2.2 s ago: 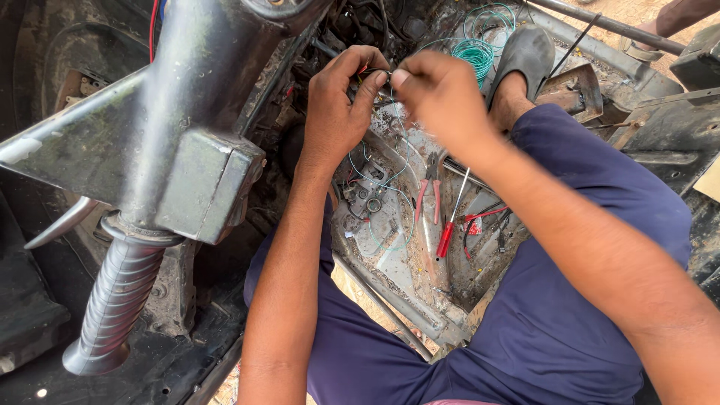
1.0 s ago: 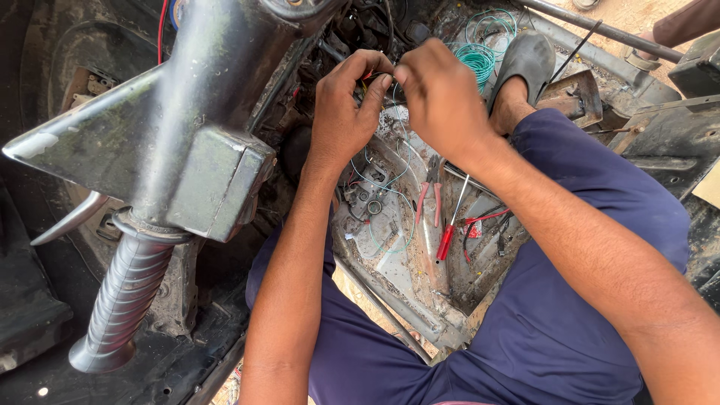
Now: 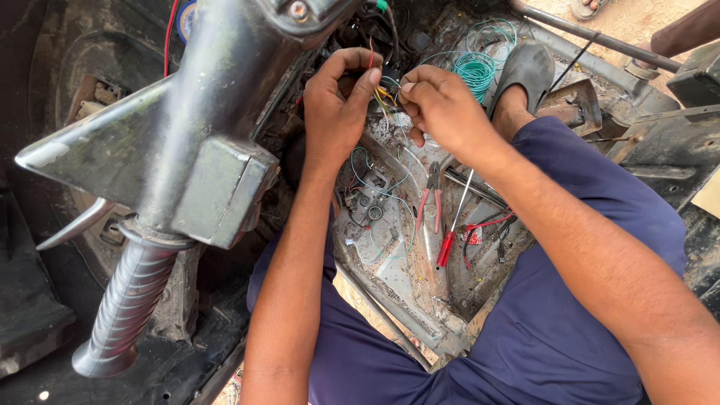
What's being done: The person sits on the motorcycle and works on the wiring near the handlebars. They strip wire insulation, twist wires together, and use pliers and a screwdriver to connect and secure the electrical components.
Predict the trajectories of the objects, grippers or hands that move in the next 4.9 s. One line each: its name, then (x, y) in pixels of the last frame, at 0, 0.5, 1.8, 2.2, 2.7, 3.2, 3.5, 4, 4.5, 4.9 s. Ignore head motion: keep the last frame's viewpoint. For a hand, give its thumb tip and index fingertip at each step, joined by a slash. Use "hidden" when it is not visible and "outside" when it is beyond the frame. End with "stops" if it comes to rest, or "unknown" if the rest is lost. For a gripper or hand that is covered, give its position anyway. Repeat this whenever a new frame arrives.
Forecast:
black switch housing with red and yellow buttons: hidden (369, 70) (369, 70) (373, 69) (522, 45) outside outside outside outside outside
bundle of multicolored wires in black sleeve: (384, 88) (371, 99) (356, 93) (352, 95) (344, 83) (350, 81) (353, 84) (355, 82) (360, 82) (364, 81)
left hand: (377, 69)/(376, 59) (366, 82)/(327, 57) (353, 88)/(367, 93) (353, 91)/(362, 95) (354, 92)/(349, 86) (360, 88)/(357, 84) (363, 89)/(357, 79) (367, 90)/(358, 81) (368, 90)/(352, 77) (373, 88)/(358, 78)
right hand: (406, 85)/(403, 98) (391, 100)/(390, 106) (422, 78)/(432, 57) (363, 77)/(380, 54) (502, 36)/(544, 7) (460, 4)/outside outside outside outside (491, 14)/outside

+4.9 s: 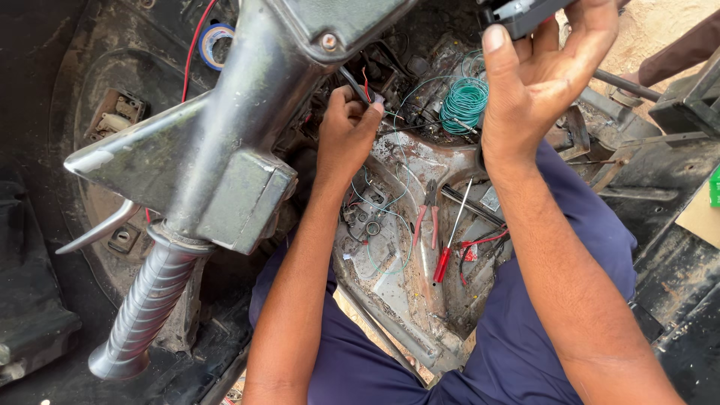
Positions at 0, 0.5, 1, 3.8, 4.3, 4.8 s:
black switch housing with red and yellow buttons: (524, 13) (533, 3) (527, 2) hidden hidden outside
right hand: (492, 45)/outside (496, 37)/outside (499, 16)/outside (300, 188)/(311, 179) (304, 202)/(306, 202) (571, 42)/(571, 27)

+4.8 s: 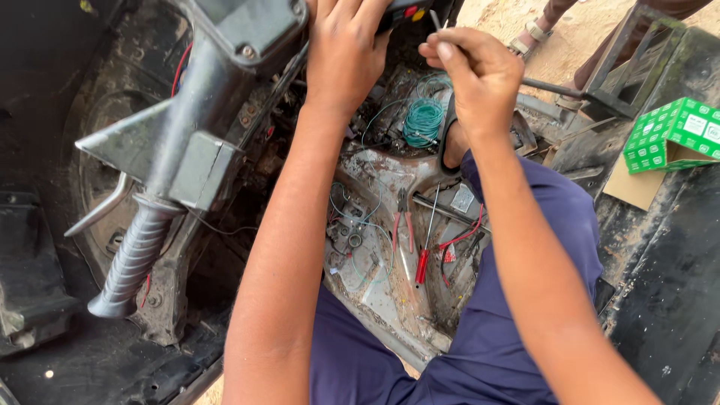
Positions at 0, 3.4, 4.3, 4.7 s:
black switch housing with red and yellow buttons: (403, 11) outside (401, 2) outside
long red-handled screwdriver: (425, 247) (494, 204) (514, 201) (506, 198)
small dark screw: (435, 20) (421, 15) (431, 11) hidden
left hand: (387, 31)/outside (416, 12)/outside (411, 15)/outside (429, 21)/outside
right hand: (446, 45)/(443, 35) (486, 237)/(498, 205) (496, 232)/(523, 203) (521, 212)/(490, 211)

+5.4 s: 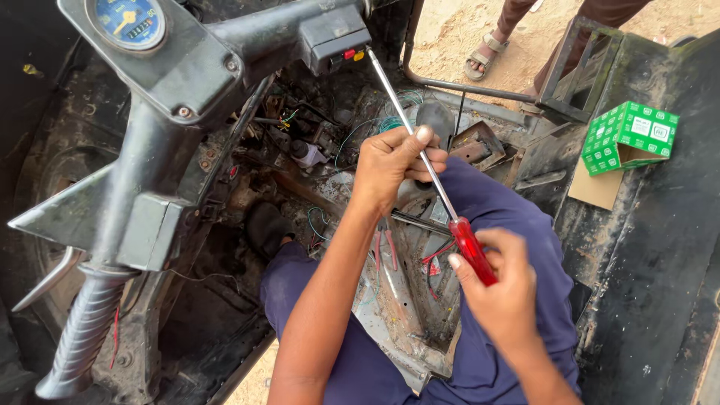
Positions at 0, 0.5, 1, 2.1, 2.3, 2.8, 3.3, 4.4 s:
long red-handled screwdriver: (454, 218) (469, 216) (467, 212) (466, 221) stops
left hand: (423, 128)/(437, 138) (431, 125)/(432, 134) (433, 125)/(429, 123) (425, 125)/(431, 134) (420, 131)/(433, 131) (424, 128)/(438, 129) (414, 124)/(443, 124) (404, 118)/(436, 115)
right hand: (460, 259)/(483, 238) (481, 254)/(486, 238) (483, 252)/(489, 234) (490, 256)/(482, 243) (489, 244)/(468, 247) (481, 260)/(484, 243) (478, 265)/(459, 261) (493, 260)/(464, 257)

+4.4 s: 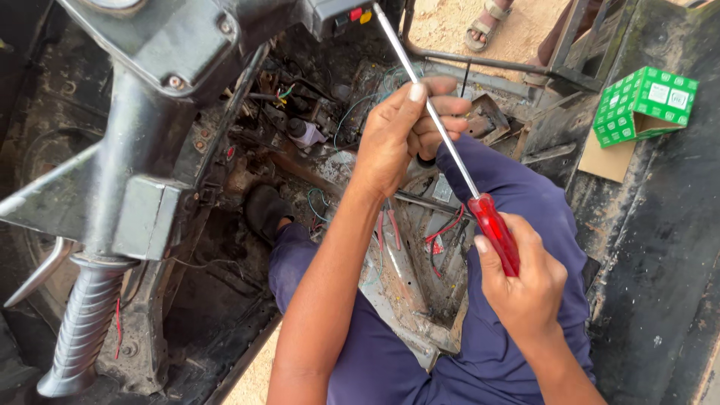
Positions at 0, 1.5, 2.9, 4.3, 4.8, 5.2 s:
long red-handled screwdriver: (477, 196) (475, 195) (463, 198) (457, 199) (447, 216) (421, 236)
left hand: (413, 85)/(446, 83) (413, 82)/(440, 71) (421, 88)/(439, 63) (419, 90)/(430, 61) (306, 70)/(291, 66) unknown
right hand: (507, 235)/(476, 234) (497, 223)/(492, 217) (491, 215)/(491, 195) (485, 211)/(484, 197) (450, 231)/(448, 231) (414, 248)/(427, 244)

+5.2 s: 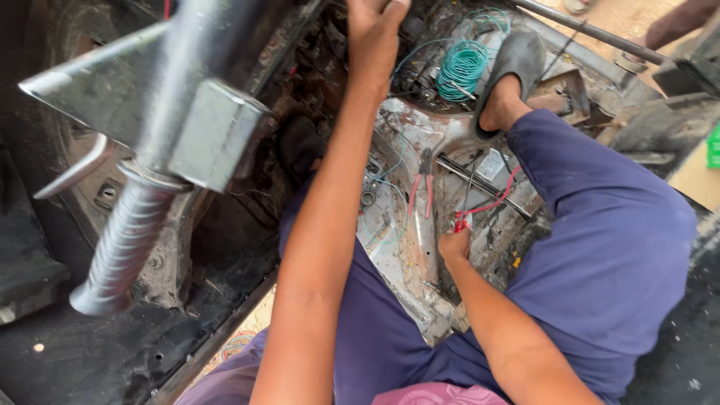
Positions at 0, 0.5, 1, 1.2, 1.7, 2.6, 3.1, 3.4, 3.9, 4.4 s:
long red-handled screwdriver: (464, 211) (448, 204) stops
bundle of multicolored wires in black sleeve: hidden hidden (362, 58) (360, 65) (355, 60) (355, 44) (359, 45) (363, 39) stops
right hand: (447, 220)/(461, 219) (416, 176)/(435, 171) (416, 57)/(410, 16) (376, 87)/(375, 52) (362, 40)/(361, 34) (361, 37)/(361, 33) (380, 48)/(386, 33) (367, 68)/(370, 65) (377, 58)/(374, 45) (385, 45)/(388, 37)

